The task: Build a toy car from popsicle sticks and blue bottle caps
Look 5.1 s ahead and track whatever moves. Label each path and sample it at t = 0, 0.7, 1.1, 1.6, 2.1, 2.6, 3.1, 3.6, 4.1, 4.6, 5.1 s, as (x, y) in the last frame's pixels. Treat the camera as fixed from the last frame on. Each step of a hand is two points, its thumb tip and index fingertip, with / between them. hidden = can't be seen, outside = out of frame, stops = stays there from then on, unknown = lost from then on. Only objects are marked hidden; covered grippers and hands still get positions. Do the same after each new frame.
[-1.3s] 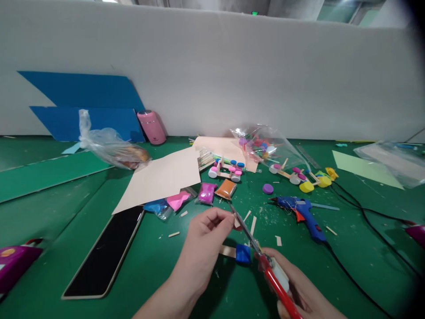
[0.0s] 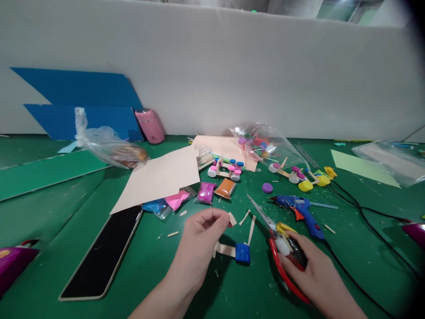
blue hot glue gun: (299, 206) (299, 206) (299, 206) (300, 207) (309, 203) (281, 229) (272, 244) (269, 243) (268, 243) (268, 243) (272, 241)
small cut piece of popsicle stick: (232, 219) (231, 236) (227, 249) (203, 222) (204, 228) (213, 235) stops
left hand: (230, 216)/(234, 223) (229, 236)/(234, 241) (227, 248)/(229, 260) (199, 225)/(199, 225) (201, 229)/(203, 232) (209, 235)/(211, 240) (212, 236)/(215, 241) stops
right hand: (281, 255)/(281, 235) (236, 235)/(234, 243) (232, 248)/(232, 259) (311, 222)/(319, 214) (311, 221)/(310, 219) (288, 253)/(289, 262) (275, 272)/(271, 268) (273, 273)/(264, 257) (274, 274)/(265, 259) (273, 273)/(263, 256) (277, 271)/(280, 279)

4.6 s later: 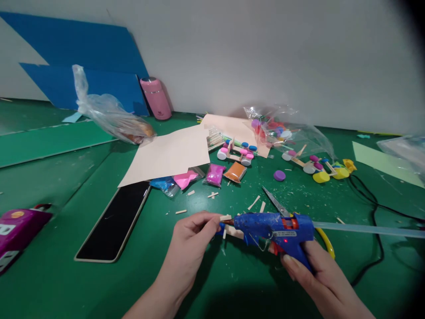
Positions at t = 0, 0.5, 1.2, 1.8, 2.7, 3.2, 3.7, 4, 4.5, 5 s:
blue hot glue gun: (284, 229) (289, 228) (288, 228) (293, 229) (318, 211) (321, 206) (323, 202) stops
left hand: (221, 217)/(228, 222) (222, 218)/(227, 224) (221, 219)/(226, 225) (220, 217)/(225, 224) (219, 216)/(222, 220) (216, 212)/(220, 215) (220, 209)/(223, 216) (219, 211)/(221, 219) (223, 211)/(223, 220) (223, 211)/(224, 221)
right hand: (286, 259)/(274, 240) (289, 257)/(290, 264) (290, 256)/(282, 249) (293, 257)/(283, 247) (316, 234)/(315, 228) unknown

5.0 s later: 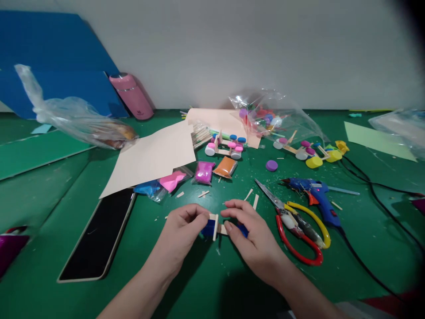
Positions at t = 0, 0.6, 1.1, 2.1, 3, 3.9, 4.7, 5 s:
left hand: (211, 213)/(212, 223) (210, 214)/(211, 224) (209, 216)/(211, 225) (215, 229)/(215, 226) (217, 221)/(219, 218) (218, 216)/(222, 215) stops
right hand: (229, 225)/(221, 218) (227, 225)/(216, 225) (228, 224)/(215, 224) (227, 228)/(210, 223) (229, 225)/(220, 211) (224, 214)/(219, 213) stops

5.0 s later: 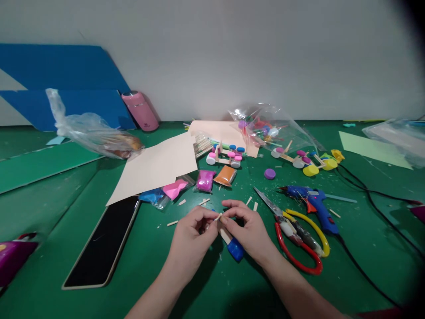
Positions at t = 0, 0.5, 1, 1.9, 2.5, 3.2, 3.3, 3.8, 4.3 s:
blue hot glue gun: (313, 198) (312, 198) (327, 190) (276, 230) stops
right hand: (223, 219)/(221, 222) (316, 211)/(325, 197) (325, 210)/(321, 203) (275, 252)/(275, 223) (272, 251)/(267, 226) (272, 251)/(266, 231) stops

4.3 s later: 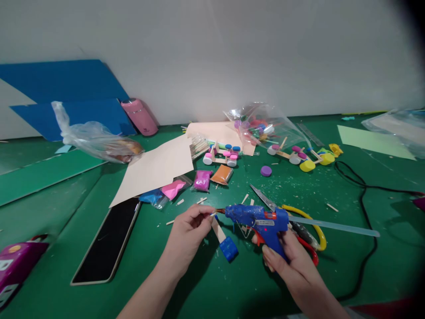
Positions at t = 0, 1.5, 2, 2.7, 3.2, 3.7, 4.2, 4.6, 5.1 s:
blue hot glue gun: (265, 222) (306, 196) (321, 191) (315, 191) stops
left hand: (215, 216)/(216, 213) (214, 217)/(221, 213) (211, 221)/(222, 214) (210, 222)/(221, 216) (210, 222)/(220, 216) (214, 218)/(220, 215) (215, 218)/(218, 220) (216, 217)/(218, 222) (213, 221)/(216, 216)
right hand: (264, 242)/(260, 226) (298, 217)/(300, 217) (323, 201)/(326, 201) (221, 218)/(217, 213) (219, 214)/(216, 215) (219, 215)/(214, 215) (219, 218)/(213, 217) (220, 216)/(218, 203) (227, 209)/(223, 204)

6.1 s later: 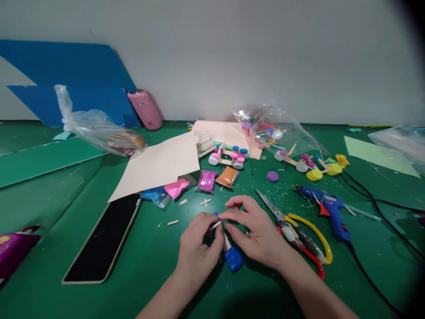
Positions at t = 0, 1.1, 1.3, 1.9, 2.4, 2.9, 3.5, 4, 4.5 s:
right hand: (231, 225)/(218, 217) (231, 217)/(219, 208) (227, 217)/(216, 207) (236, 211)/(227, 204) (230, 221)/(220, 216) (229, 219)/(220, 215) (235, 219)/(223, 212) (230, 217)/(224, 217) (226, 219)/(219, 217)

